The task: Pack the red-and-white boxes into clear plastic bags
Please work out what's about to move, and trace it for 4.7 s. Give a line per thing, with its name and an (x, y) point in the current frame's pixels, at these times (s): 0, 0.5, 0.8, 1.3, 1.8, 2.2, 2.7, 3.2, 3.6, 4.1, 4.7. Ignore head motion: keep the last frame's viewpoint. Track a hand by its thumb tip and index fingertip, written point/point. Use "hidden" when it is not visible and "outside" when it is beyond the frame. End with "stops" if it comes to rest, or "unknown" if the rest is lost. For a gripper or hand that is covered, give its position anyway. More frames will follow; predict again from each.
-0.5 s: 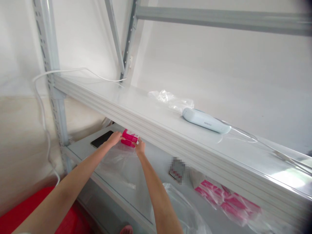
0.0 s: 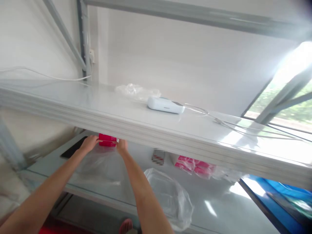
clear plastic bag: (169, 197) (169, 197) (168, 198) (165, 210) outside outside (138, 223) (149, 195) (151, 188) (149, 180) (149, 193)
left hand: (103, 140)/(101, 142) (102, 139)/(99, 140) (103, 139)/(103, 134) outside/(163, 209) outside/(157, 233) (134, 212)/(126, 207) (120, 183)/(117, 180) (136, 164)/(132, 162) (133, 177)/(124, 167) (145, 197)/(143, 201) (136, 208)/(134, 209)
right hand: (115, 141)/(115, 137) (133, 156)/(136, 152) (151, 184)/(148, 180) (179, 231)/(176, 188) outside/(179, 197) outside/(190, 209) (203, 233)/(199, 217) (203, 206)/(196, 190) (147, 224)/(153, 201) (152, 194)/(150, 183) (171, 214)/(166, 207)

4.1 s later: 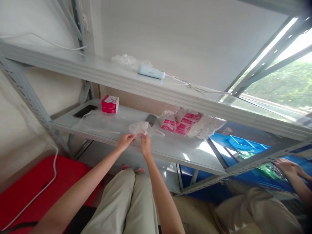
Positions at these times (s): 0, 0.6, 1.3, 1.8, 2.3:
clear plastic bag: (140, 129) (139, 136) (142, 141) (144, 143) (138, 143)
left hand: (137, 135)/(135, 140) (130, 138)/(129, 142) (124, 151)/(125, 152) (128, 151)/(127, 152) (127, 149)/(129, 149)
right hand: (141, 135)/(140, 130) (152, 142)/(150, 141) (165, 153)/(167, 153) (174, 154)/(171, 150) (125, 129)/(129, 129)

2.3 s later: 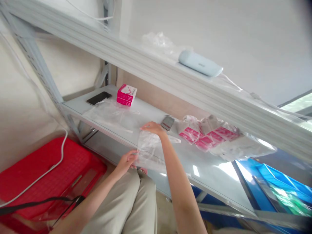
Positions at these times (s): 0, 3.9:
clear plastic bag: (151, 149) (148, 136)
left hand: (138, 156)/(139, 154) (135, 138)/(137, 132)
right hand: (139, 129)/(143, 130) (168, 126)/(166, 123)

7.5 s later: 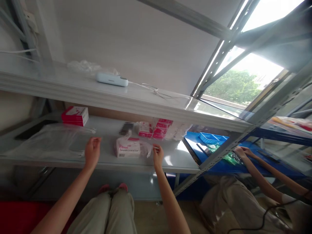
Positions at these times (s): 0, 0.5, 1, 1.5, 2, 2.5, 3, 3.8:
stack of red-and-white boxes: (129, 148) (128, 148) (129, 147) (129, 147) (129, 147) (127, 145) (125, 148) (100, 146)
clear plastic bag: (132, 146) (129, 148) (128, 151) (130, 151) (130, 152) (135, 154) stops
left hand: (104, 139)/(105, 139) (118, 149)/(123, 149) (118, 172)/(117, 172) (114, 148)/(115, 143) (115, 145)/(115, 140) (118, 148)/(120, 142) (115, 156)/(117, 153) (100, 156)/(98, 139)
right hand: (154, 148)/(153, 144) (138, 152)/(137, 149) (132, 163)/(131, 162) (145, 151)/(143, 146) (141, 148)/(140, 145) (131, 153)/(129, 139) unknown

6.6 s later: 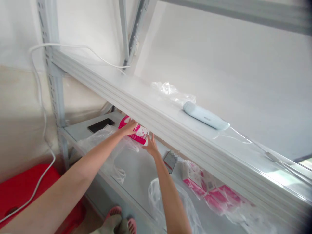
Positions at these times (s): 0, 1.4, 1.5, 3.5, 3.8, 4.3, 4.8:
clear plastic bag: (171, 205) (162, 207) (160, 206) (161, 173) (159, 176) (162, 182) (161, 186)
left hand: (139, 129)/(142, 125) outside outside (154, 198)/(154, 197) (163, 218)/(159, 218) (167, 227)/(162, 224) unknown
right hand: (144, 142)/(146, 137) outside outside (176, 212)/(176, 210) (173, 227)/(170, 216) outside/(177, 209) outside/(177, 220)

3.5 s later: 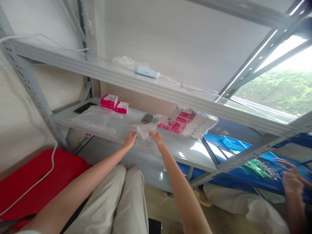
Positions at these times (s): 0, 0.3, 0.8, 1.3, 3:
clear plastic bag: (146, 131) (144, 133) (146, 135) (146, 137) (136, 136)
left hand: (136, 132)/(136, 133) (141, 137)/(140, 139) (142, 136)/(140, 138) unknown
right hand: (148, 132)/(149, 133) (145, 135)/(145, 135) (147, 135)/(147, 129) (148, 140)/(148, 134) (129, 125)/(130, 125)

